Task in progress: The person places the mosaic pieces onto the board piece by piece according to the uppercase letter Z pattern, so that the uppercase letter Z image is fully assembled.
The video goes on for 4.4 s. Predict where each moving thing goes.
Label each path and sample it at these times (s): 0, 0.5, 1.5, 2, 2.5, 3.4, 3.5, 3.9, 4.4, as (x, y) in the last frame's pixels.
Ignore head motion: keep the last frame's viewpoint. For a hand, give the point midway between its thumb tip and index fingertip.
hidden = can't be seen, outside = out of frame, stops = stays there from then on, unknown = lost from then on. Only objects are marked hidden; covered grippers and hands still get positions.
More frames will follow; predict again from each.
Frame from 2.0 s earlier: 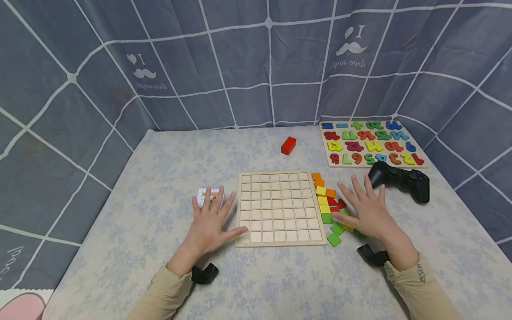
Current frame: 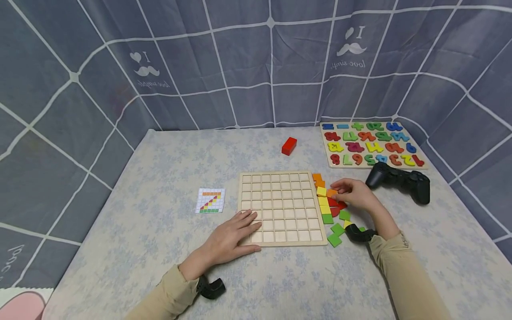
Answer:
orange square tile: (332, 193) (336, 189) (257, 185) stops
right hand: (330, 193) (332, 192) (254, 180) (264, 170) (307, 163) (319, 176) (319, 176) stops

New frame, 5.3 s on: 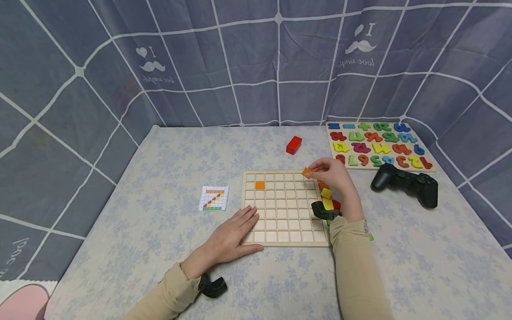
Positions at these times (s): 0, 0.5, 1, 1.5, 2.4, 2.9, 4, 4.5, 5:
orange square tile: (306, 172) (270, 184) stops
orange square tile: (322, 177) (322, 177) (322, 177) (322, 177) (322, 177) (321, 177) (322, 167) (279, 181) (279, 184)
right hand: (306, 172) (268, 180) (281, 172) (312, 165) (321, 172) (322, 174) (319, 168) (277, 178) (281, 177)

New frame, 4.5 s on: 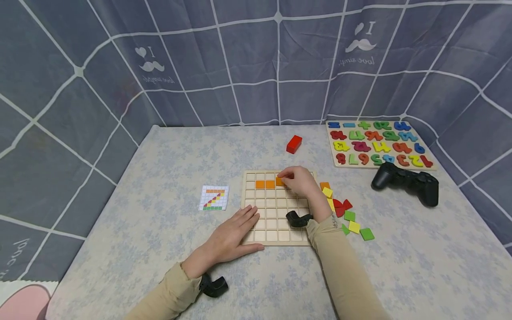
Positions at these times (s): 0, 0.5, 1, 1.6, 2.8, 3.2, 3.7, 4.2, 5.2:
orange square tile: (325, 185) (325, 185) (325, 185) (325, 185) (325, 185) (327, 184) (307, 177) (290, 184) (290, 184)
right hand: (278, 178) (282, 177) (307, 171) (318, 175) (324, 182) (326, 184) (307, 174) (289, 181) (312, 180)

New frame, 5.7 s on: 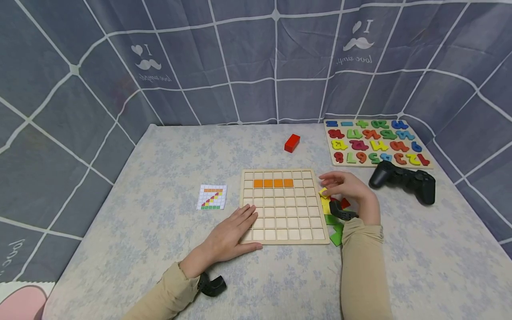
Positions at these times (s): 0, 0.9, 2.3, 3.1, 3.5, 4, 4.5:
orange square tile: hidden hidden hidden (325, 178) (303, 177) (298, 182) (298, 182)
yellow square tile: (324, 192) (325, 186) (327, 185) hidden hidden hidden (327, 181)
right hand: (319, 185) (322, 186) (324, 190) (324, 178) (303, 175) (298, 177) (316, 167)

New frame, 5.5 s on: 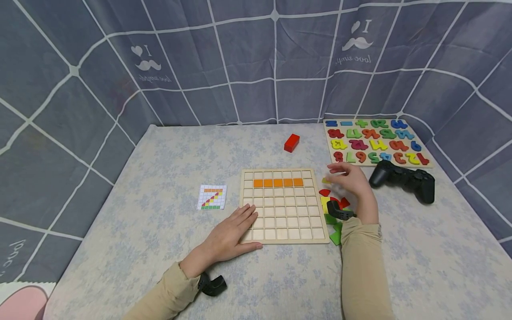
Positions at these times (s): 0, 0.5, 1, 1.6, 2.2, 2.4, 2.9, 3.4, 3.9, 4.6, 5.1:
yellow square tile: (326, 180) (326, 180) (326, 180) (319, 179) (300, 190) stops
right hand: (325, 172) (326, 174) (325, 176) (318, 175) (298, 186) (297, 188) (309, 182) (318, 183) (321, 185) stops

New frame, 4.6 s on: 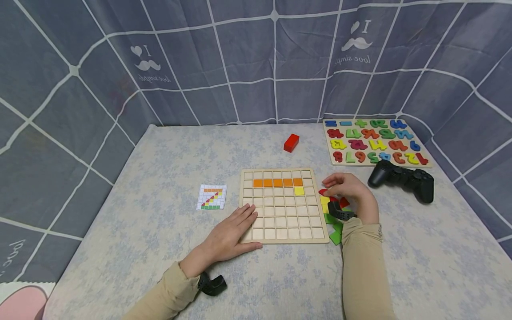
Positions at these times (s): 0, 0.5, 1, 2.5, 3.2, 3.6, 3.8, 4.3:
red quarter-circle tile: (323, 192) (323, 191) (321, 186) (289, 191) stops
right hand: (321, 188) (321, 189) (320, 188) (301, 173) (325, 176) (327, 184) (325, 188) (323, 196)

